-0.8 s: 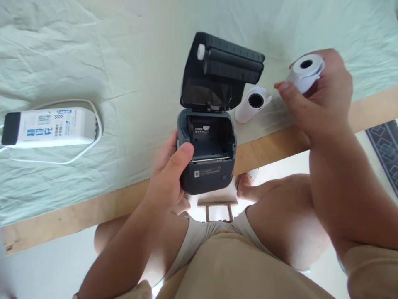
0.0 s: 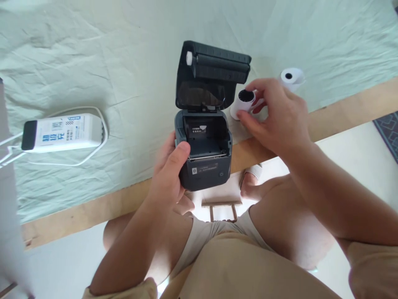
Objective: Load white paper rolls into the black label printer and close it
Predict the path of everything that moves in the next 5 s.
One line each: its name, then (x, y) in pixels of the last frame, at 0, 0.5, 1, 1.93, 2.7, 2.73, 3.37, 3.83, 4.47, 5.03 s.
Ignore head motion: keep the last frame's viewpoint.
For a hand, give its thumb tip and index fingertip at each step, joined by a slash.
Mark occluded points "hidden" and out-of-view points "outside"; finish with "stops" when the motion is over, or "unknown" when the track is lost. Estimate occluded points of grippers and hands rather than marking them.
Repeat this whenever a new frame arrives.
white paper roll with wide black core: (243, 103) (241, 110) (240, 108) hidden (205, 141) (205, 142) (201, 141) (207, 149) (211, 168) (209, 166)
left hand: (181, 140)/(195, 130) (180, 138)/(194, 130) (179, 139)/(195, 131) (191, 135)/(198, 134) (188, 134)/(193, 133) (187, 134)/(192, 132) (190, 140)/(190, 130) (208, 154)/(191, 130) (198, 142)/(192, 128) (176, 128)/(190, 131)
right hand: (240, 115)/(244, 97) (238, 122)/(233, 106) (234, 117)/(229, 100) unknown

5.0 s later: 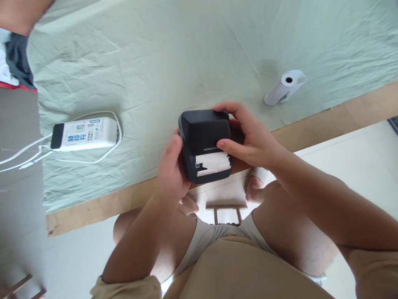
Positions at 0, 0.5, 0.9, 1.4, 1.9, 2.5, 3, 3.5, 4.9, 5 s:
white paper roll with narrow core: (282, 88) (282, 88) (282, 88) (282, 88) (282, 88) (286, 83) (216, 130) (208, 147) (215, 163) (215, 163)
white paper roll with wide black core: (212, 164) (209, 160) (210, 140) (284, 71) (241, 106) (248, 105) stops
left hand: (182, 128)/(195, 132) (182, 128)/(190, 136) (180, 128)/(197, 127) (184, 131)/(196, 127) (187, 127)/(196, 127) (188, 130)/(196, 129) (198, 135)/(199, 130) (201, 141)/(198, 131) stops
right hand: (217, 142)/(209, 114) (219, 139)/(217, 123) (220, 122)/(213, 120) (255, 105)/(254, 82) (236, 117)/(239, 93) (270, 94)/(278, 67) (222, 126)/(216, 133) (214, 152)/(218, 163) (220, 140)/(246, 140) (219, 140)/(247, 141)

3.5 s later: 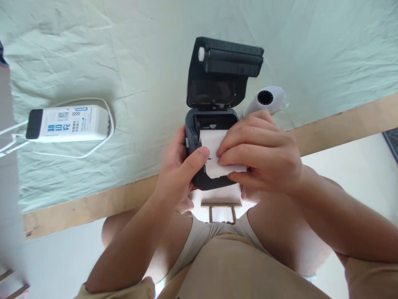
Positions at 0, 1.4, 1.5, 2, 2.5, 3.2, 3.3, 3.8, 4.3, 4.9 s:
white paper roll with narrow core: (216, 148) (223, 166) (223, 166) (222, 167) (222, 166) (223, 163) (223, 165) (220, 171) (219, 147) (343, 53)
left hand: (209, 141)/(204, 129) (211, 141)/(204, 125) (209, 140)/(205, 124) (208, 137)/(204, 124) (205, 138)/(204, 125) (212, 133)/(207, 124) (208, 132)/(207, 125) (198, 128)/(198, 137) (200, 126)/(208, 129) (201, 134)/(207, 129)
right hand: (223, 155)/(228, 168) (230, 140)/(259, 142) (228, 141)/(260, 143) (230, 142)/(261, 150) (230, 143)/(260, 151) (229, 141)/(257, 148) (229, 142)/(257, 149) (231, 160)/(260, 150) (235, 122)/(244, 131) (314, 51)/(320, 67)

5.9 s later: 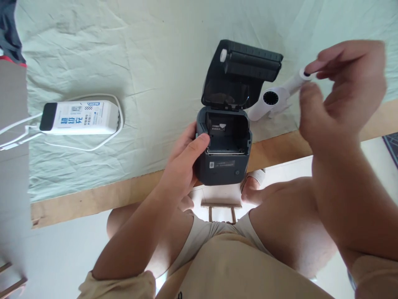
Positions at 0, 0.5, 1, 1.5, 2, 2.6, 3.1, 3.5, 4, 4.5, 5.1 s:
white paper roll with narrow core: (297, 81) (306, 75) stops
white paper roll with wide black core: (265, 103) (260, 107) (260, 103) (232, 131) (229, 134) (224, 142) (226, 147) (226, 148) (228, 168) (228, 166) (227, 163)
left hand: (212, 126)/(214, 127) (207, 127)/(215, 126) (208, 127)/(215, 125) (210, 127)/(213, 127) (209, 129)/(213, 129) (209, 128)/(213, 133) (231, 161)/(212, 126) (231, 156)/(212, 124) (221, 140)/(213, 125) (218, 137)/(215, 125) (202, 123)/(205, 131)
right hand: (294, 96)/(299, 68) (250, 119)/(259, 92) (250, 114)/(264, 89) (229, 136)/(233, 131) (236, 132)/(234, 141) (233, 185)/(228, 168) (260, 131)/(264, 113) unknown

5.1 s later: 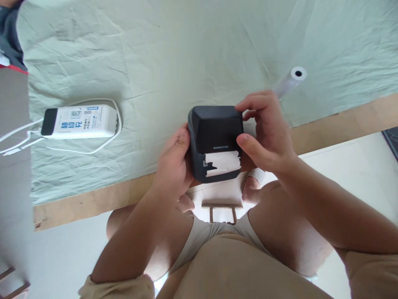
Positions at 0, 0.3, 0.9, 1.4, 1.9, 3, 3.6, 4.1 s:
white paper roll with narrow core: (290, 81) (290, 81) (290, 81) (290, 81) (290, 81) (290, 81) (282, 88) (244, 118)
white paper roll with wide black core: (222, 163) (222, 159) (221, 141) (222, 143) (302, 78) (256, 107) stops
left hand: (197, 124)/(200, 131) (199, 123)/(199, 130) (198, 124)/(206, 128) (203, 125)/(206, 120) (197, 123)/(201, 118) (195, 123)/(201, 117) (197, 123)/(201, 117) (206, 126)/(201, 116)
right hand: (234, 139)/(229, 113) (229, 144)/(247, 109) (226, 123)/(227, 124) (226, 141)/(219, 129) (315, 76)/(280, 68) (259, 117)/(267, 86) (269, 106)/(270, 78) (244, 125)/(251, 94)

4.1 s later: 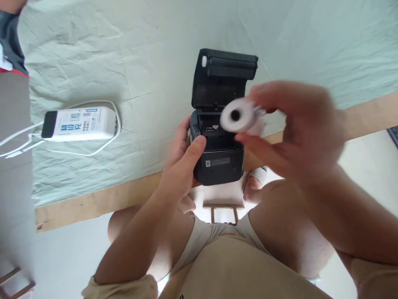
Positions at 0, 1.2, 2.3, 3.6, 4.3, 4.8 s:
white paper roll with narrow core: (243, 117) (222, 145) (223, 161) (218, 160) (217, 138) (331, 65)
left hand: (204, 126)/(200, 116) (225, 157)/(203, 115) (211, 131)/(208, 123) (183, 119)/(198, 130) (186, 120)/(202, 129) (183, 121)/(200, 131)
right hand: (243, 125)/(250, 92) (263, 120)/(301, 52) (224, 142)/(263, 157) (226, 148)/(265, 161) (222, 140)/(220, 138) (294, 77)/(314, 71)

